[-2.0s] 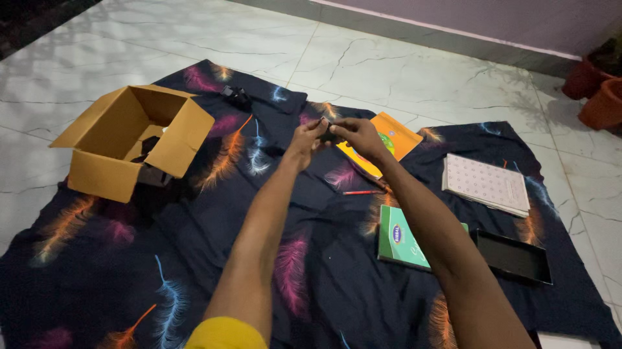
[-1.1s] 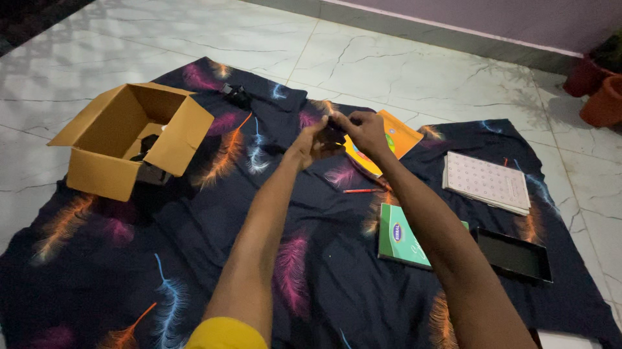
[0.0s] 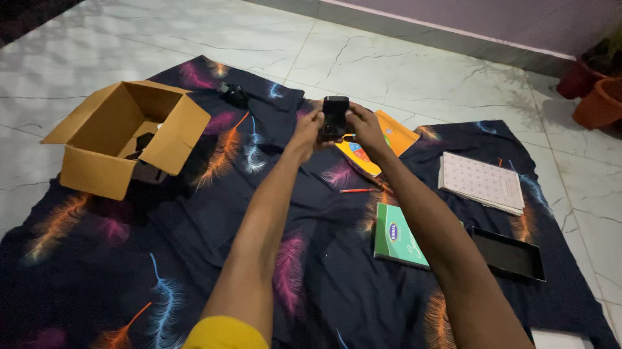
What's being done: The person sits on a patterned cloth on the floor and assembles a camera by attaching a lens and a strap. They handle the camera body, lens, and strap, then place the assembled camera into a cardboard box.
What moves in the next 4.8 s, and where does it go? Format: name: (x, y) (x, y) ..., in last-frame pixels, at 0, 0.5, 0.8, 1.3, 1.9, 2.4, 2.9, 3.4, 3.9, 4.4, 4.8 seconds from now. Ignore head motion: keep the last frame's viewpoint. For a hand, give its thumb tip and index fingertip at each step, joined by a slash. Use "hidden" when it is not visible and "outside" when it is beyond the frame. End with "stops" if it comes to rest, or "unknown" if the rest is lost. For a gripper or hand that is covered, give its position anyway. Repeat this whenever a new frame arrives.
small black hinged earbud case: (334, 118) (336, 118) (338, 118) (337, 118) (331, 119) (331, 104) (342, 112) (343, 110) (339, 112) (338, 111) (333, 108)
left hand: (322, 111)/(329, 106) (326, 113)/(331, 109) (327, 113)/(331, 108) (327, 116)/(330, 109) (327, 116)/(329, 109) (326, 103)/(327, 97) (340, 109)/(342, 103) (338, 109)/(337, 103) (336, 109)/(337, 104) (333, 108)/(332, 102) (327, 103)/(329, 97)
right hand: (348, 116)/(341, 106) (347, 122)/(346, 112) (347, 121)/(346, 111) (347, 120)/(352, 112) (334, 135)/(336, 131) (334, 118)/(336, 114) (345, 128)/(347, 123) (344, 127)/(346, 122) (345, 123)/(346, 120) (345, 118)/(347, 115) (346, 112)/(347, 106)

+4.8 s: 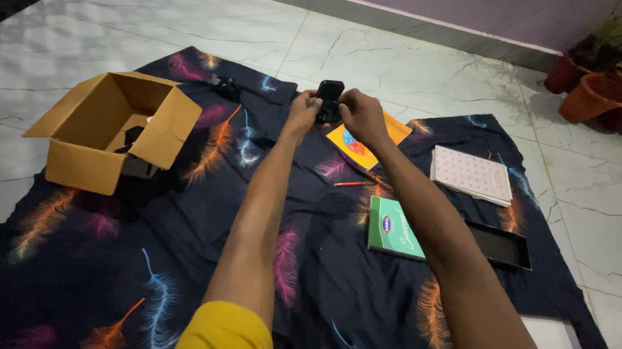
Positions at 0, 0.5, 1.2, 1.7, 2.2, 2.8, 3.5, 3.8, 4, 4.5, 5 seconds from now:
left hand: (323, 97)/(324, 91) (322, 97)/(322, 91) (321, 96)/(322, 90) (321, 93)/(321, 87) (329, 99)/(331, 93) (321, 99)/(322, 93) (330, 101)/(326, 91) (330, 104)/(327, 93) (328, 97)/(328, 92) (311, 86)/(326, 98) (325, 106)/(322, 92)
right hand: (342, 106)/(343, 99) (339, 114)/(336, 105) (331, 114)/(328, 105) (331, 111)/(330, 104) (337, 114)/(336, 106) (338, 116)/(333, 109) (341, 108)/(341, 106) (344, 106)/(342, 108) (344, 104)/(341, 108) (333, 117)/(335, 111) (335, 117)/(337, 115)

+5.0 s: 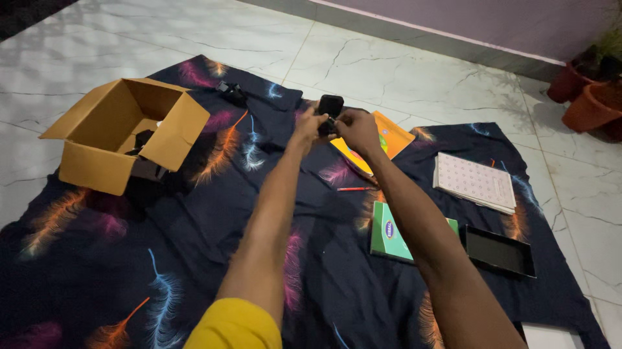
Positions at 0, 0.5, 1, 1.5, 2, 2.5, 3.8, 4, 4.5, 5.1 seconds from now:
left hand: (328, 112)/(326, 99) (312, 112)/(319, 105) (314, 112)/(321, 109) (310, 107)/(318, 105) (312, 103)/(320, 102) (312, 104)/(321, 103) (311, 100)/(322, 104) (311, 99)/(323, 102) (312, 99)/(326, 102) (326, 112)/(325, 106)

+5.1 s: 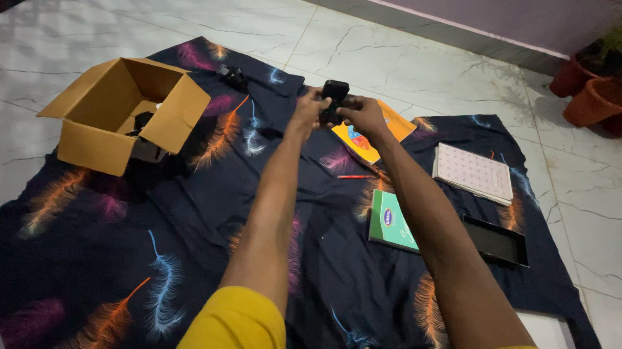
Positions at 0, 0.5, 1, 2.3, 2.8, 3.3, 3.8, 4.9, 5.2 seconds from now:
small black hinged earbud case: (333, 101) (332, 98) (331, 98) (333, 97) (336, 101) (339, 103) (338, 100) (340, 131) (341, 137)
left hand: (331, 97)/(330, 90) (335, 100)/(329, 91) (332, 100)/(326, 91) (307, 74)/(333, 81) (323, 86)/(333, 86) (331, 100)/(335, 87) (333, 100)/(335, 92) (336, 125)/(344, 115) (338, 135)/(342, 126)
right hand: (340, 112)/(343, 108) (345, 103)/(342, 108) (344, 105)/(343, 104) (337, 113)/(345, 87) (337, 111)/(343, 90) (340, 117)/(346, 91) (339, 115)/(345, 90) (344, 148)/(356, 121) (347, 162)/(356, 138)

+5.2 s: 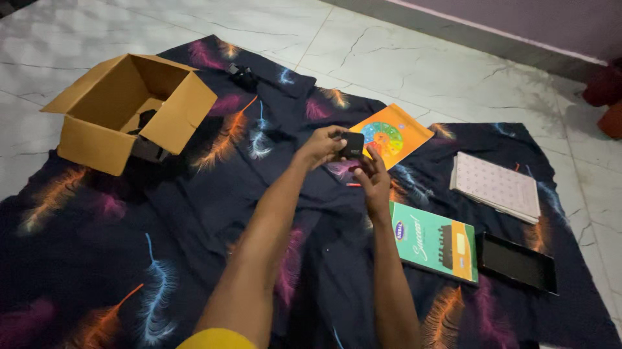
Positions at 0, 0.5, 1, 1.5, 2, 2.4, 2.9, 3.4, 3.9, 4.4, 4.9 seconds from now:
small black hinged earbud case: (351, 144) (344, 120) (352, 148) (335, 144) (344, 180) (337, 185) (338, 176) (325, 195) (320, 185) (340, 162) (368, 150)
left hand: (348, 142)/(353, 132) (340, 117)/(342, 108) (347, 146)/(352, 137) (331, 143)/(333, 133) (338, 178)/(342, 169) (331, 185)/(334, 174) (330, 176)/(323, 171) (318, 198)/(312, 191) (311, 186)/(307, 180) (334, 164)/(339, 150) (361, 155)/(363, 143)
right hand: (356, 171)/(367, 147) (357, 178)/(372, 149) (351, 199)/(363, 174) (350, 191)/(365, 165) (350, 194)/(355, 172) (343, 197)/(348, 178) (343, 186)/(348, 172) (328, 206)/(336, 189) (323, 194)/(331, 179) (342, 187)/(357, 162) (376, 176)/(378, 141)

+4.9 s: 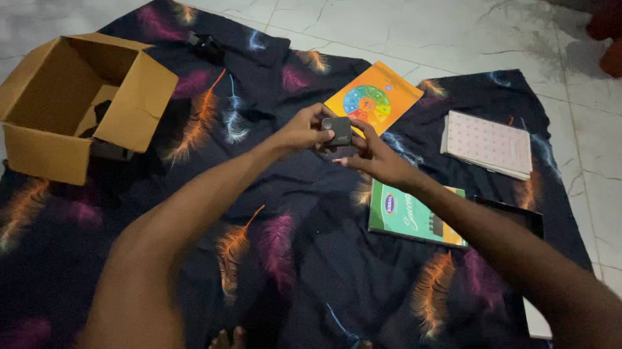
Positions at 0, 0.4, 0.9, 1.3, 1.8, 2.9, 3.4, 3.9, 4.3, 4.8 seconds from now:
small black hinged earbud case: (336, 131) (337, 115) (341, 114) (317, 122) (324, 125) (338, 146) (315, 204) (325, 216) (324, 220) (311, 213)
left hand: (330, 136)/(332, 122) (332, 120)/(335, 105) (338, 119)/(340, 103) (315, 126)/(313, 109) (319, 127)/(320, 115) (332, 148)/(336, 131) (310, 204)/(312, 187) (321, 220)/(325, 203) (320, 223)/(323, 206) (309, 216)/(310, 201)
right hand: (344, 162)/(345, 121) (347, 132)/(350, 111) (352, 129)/(353, 108) (329, 131)/(328, 114) (335, 135)/(337, 119) (347, 173)/(356, 143) (320, 237)/(333, 204) (324, 250)/(339, 218) (320, 250)/(340, 221) (318, 239)/(330, 211)

